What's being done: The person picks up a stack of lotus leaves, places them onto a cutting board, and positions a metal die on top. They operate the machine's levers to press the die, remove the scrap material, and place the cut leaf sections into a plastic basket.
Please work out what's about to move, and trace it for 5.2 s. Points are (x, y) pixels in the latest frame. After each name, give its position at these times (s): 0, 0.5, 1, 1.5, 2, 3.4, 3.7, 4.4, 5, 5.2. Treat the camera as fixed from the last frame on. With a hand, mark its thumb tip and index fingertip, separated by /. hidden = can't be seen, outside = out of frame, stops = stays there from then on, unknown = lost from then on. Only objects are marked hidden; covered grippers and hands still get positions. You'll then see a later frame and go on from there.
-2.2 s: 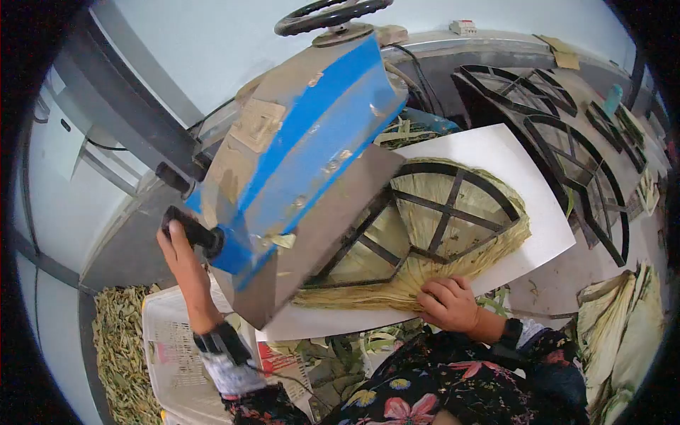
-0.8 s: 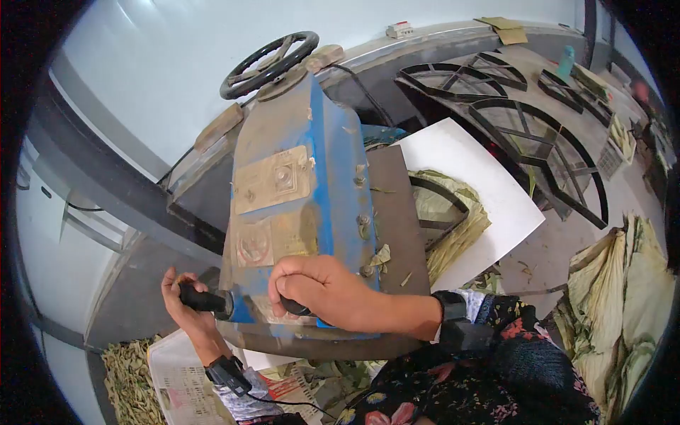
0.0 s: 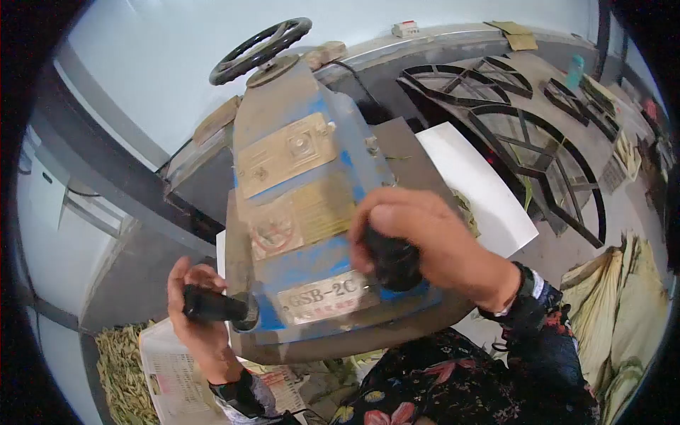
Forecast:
blue swing-arm press head: (313, 202) (358, 186) (369, 178) (354, 183) (274, 203) (237, 156) stops
black double-fan cutting die: (356, 236) (356, 236) (356, 236) (356, 236) (356, 236) (327, 245) (331, 242) (343, 259) (514, 143) (536, 155)
stack of fan-shaped lotus leaf sections: (465, 212) (465, 212) (465, 212) (465, 212) (465, 212) (465, 212) (465, 212) (465, 212) (377, 251) (371, 253)
left hand: (170, 290)/(184, 257) (245, 285)/(255, 248) (287, 286)/(282, 255) (212, 290)/(220, 273) (230, 311)/(178, 294) outside (305, 277)/(308, 253) (309, 283)/(323, 263) (420, 288)/(421, 266) (427, 281)/(427, 259)
right hand: (376, 216)/(359, 240) (473, 143)/(463, 168) (479, 145)/(471, 171) (455, 172)/(437, 185) (438, 195)/(453, 165) (368, 250)/(356, 231) (363, 225)/(360, 211) (378, 249)/(384, 237) (555, 150)/(561, 149) (571, 150)/(576, 153)

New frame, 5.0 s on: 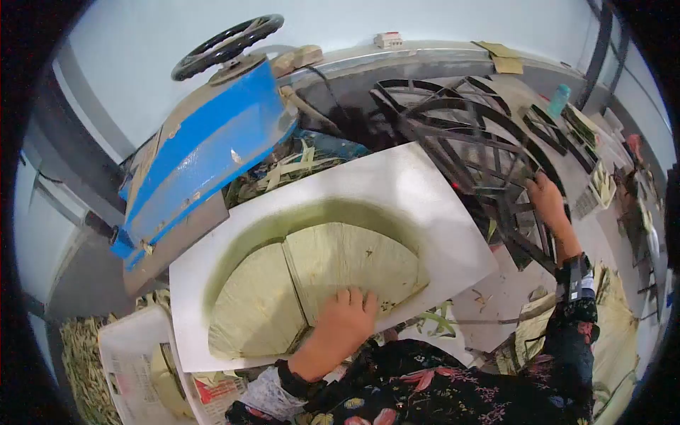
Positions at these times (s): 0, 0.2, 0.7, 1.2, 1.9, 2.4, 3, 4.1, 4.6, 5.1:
black double-fan cutting die: (483, 170) (503, 183) (503, 178) hidden hidden hidden hidden (511, 189) stops
stack of fan-shaped lotus leaf sections: (319, 282) (314, 282) (243, 277) (239, 327) (233, 415) hidden outside hidden hidden hidden
left hand: (365, 318)/(368, 296) (373, 312)/(375, 289) (255, 324)/(242, 298) (242, 378)/(237, 372) outside unknown
right hand: (528, 183)/(534, 182) (545, 182)/(549, 185) (537, 176)/(538, 171) (247, 260)/(239, 238) (245, 387)/(233, 371) (235, 344)/(218, 332) (240, 339)/(228, 312) outside/(433, 422) (529, 404)/(547, 388) unknown

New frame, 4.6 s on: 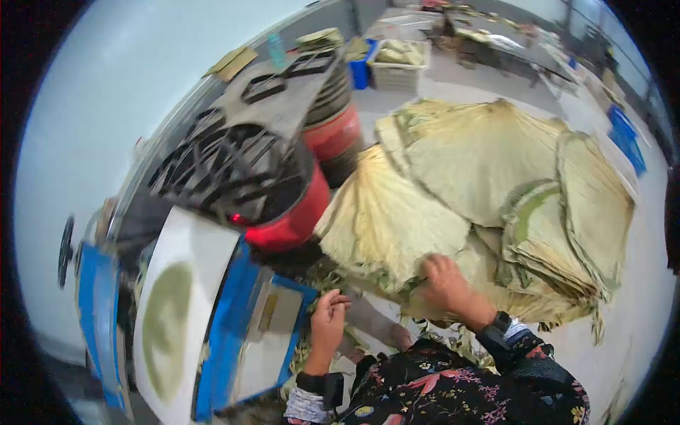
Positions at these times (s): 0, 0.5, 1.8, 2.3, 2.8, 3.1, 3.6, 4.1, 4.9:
stack of whole folded lotus leaves: (595, 207) (595, 207) (612, 198) (484, 265) (225, 231) (146, 262) (195, 335) (190, 324) (144, 294)
left hand: (340, 306)/(338, 293) (397, 292)/(400, 280) (485, 271)/(481, 256) (439, 290)/(442, 287) (222, 376)/(194, 324) (167, 392)/(153, 368) (206, 392)/(199, 388) outside/(187, 413) (159, 396)/(150, 390)
right hand: (424, 290)/(427, 261) (584, 246)/(605, 236) (630, 197)/(640, 194) (469, 342)/(459, 320) (352, 372)/(344, 332) (274, 308)/(242, 274) (223, 311)/(222, 306) (212, 307)/(216, 292) (172, 261)/(171, 250)

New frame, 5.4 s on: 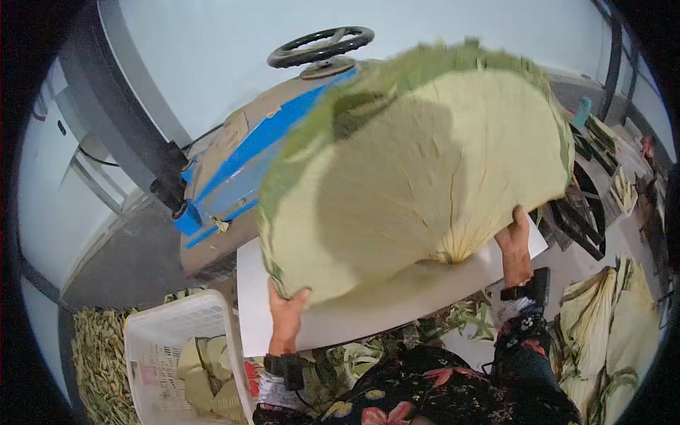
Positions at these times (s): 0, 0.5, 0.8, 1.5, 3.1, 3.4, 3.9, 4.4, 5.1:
black double-fan cutting die: (582, 210) (582, 210) (582, 210) (582, 210) (582, 160) (565, 163) stops
large black semicircular cutting die: (547, 175) (547, 175) (547, 175) (547, 175) (547, 175) (545, 184) (530, 184) (379, 246) (377, 230)
stack of whole folded lotus leaves: (414, 170) (402, 199) (393, 250) (402, 242) (426, 233) (418, 234) (391, 247) (348, 266) (371, 247)
left hand: (306, 288)/(290, 268) (304, 280)/(291, 267) (288, 298)/(287, 290) (403, 320)/(395, 285) (416, 318)/(417, 291) (417, 317)/(411, 294) (420, 326)/(421, 288) (422, 328)/(416, 291) (417, 322)/(417, 286)
right hand: (519, 205)/(503, 188) (515, 200)/(502, 188) (492, 228)/(489, 217) (467, 244)/(466, 236) (584, 176)/(582, 170) (569, 198)/(572, 191) (561, 194)/(563, 185) (435, 225)/(429, 214) (400, 226)/(402, 218)

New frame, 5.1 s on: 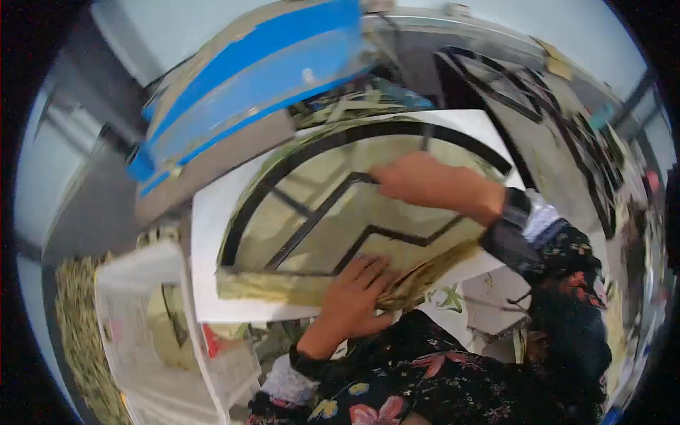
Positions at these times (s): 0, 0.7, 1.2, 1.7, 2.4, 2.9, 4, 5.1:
large black semicircular cutting die: (356, 191) (370, 198) (350, 212) (331, 229) (331, 229) (331, 229) (331, 229) (388, 213)
stack of whole folded lotus leaves: (345, 212) (396, 209) (349, 227) (326, 248) (327, 262) (326, 267) (325, 260) (396, 222)
left hand: (388, 312)/(394, 271) (395, 312)/(390, 273) (375, 326)/(375, 300) (363, 336)/(363, 326) (368, 328)/(371, 316) (343, 316)/(348, 303) (355, 315)/(371, 318) (453, 277)/(458, 234)
right hand: (386, 192)/(389, 182) (388, 208)/(388, 202) (381, 237)/(379, 208) (382, 304)/(381, 287) (385, 288)/(383, 276) (378, 280)/(382, 270) (374, 306)/(369, 292) (465, 293)/(467, 281)

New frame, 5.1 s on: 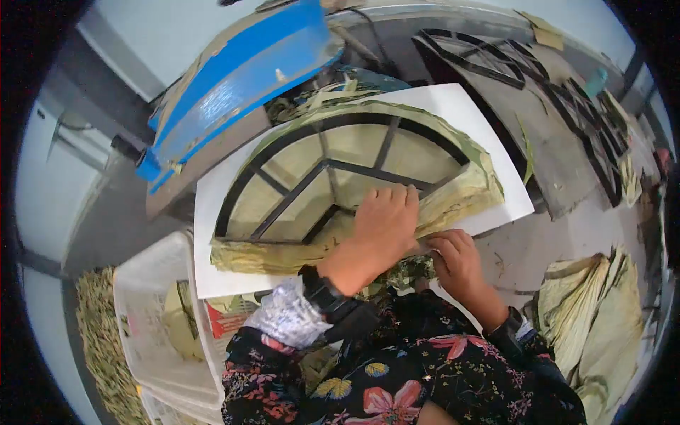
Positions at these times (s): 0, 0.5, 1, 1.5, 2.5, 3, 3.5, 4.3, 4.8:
large black semicircular cutting die: (335, 175) (356, 166) (365, 163) (370, 159) (368, 157) stops
stack of whole folded lotus leaves: (351, 186) (383, 182) (396, 173) (408, 175) (396, 173) (389, 176) (385, 176) stops
left hand: (414, 237)/(411, 191) (400, 213)/(418, 179) (411, 226)/(420, 178) (399, 202)/(416, 168) (413, 241)/(416, 179) (400, 212)/(409, 181) (397, 203)/(405, 180) (405, 214)/(403, 180) (405, 214)/(407, 182)
right hand: (437, 257)/(434, 243) (446, 239)/(442, 220) (448, 220)/(437, 204) (443, 230)/(433, 215) (448, 237)/(437, 238) (438, 237)/(431, 218) (436, 245)/(433, 215) (446, 234)/(440, 215) (450, 229)/(440, 224)

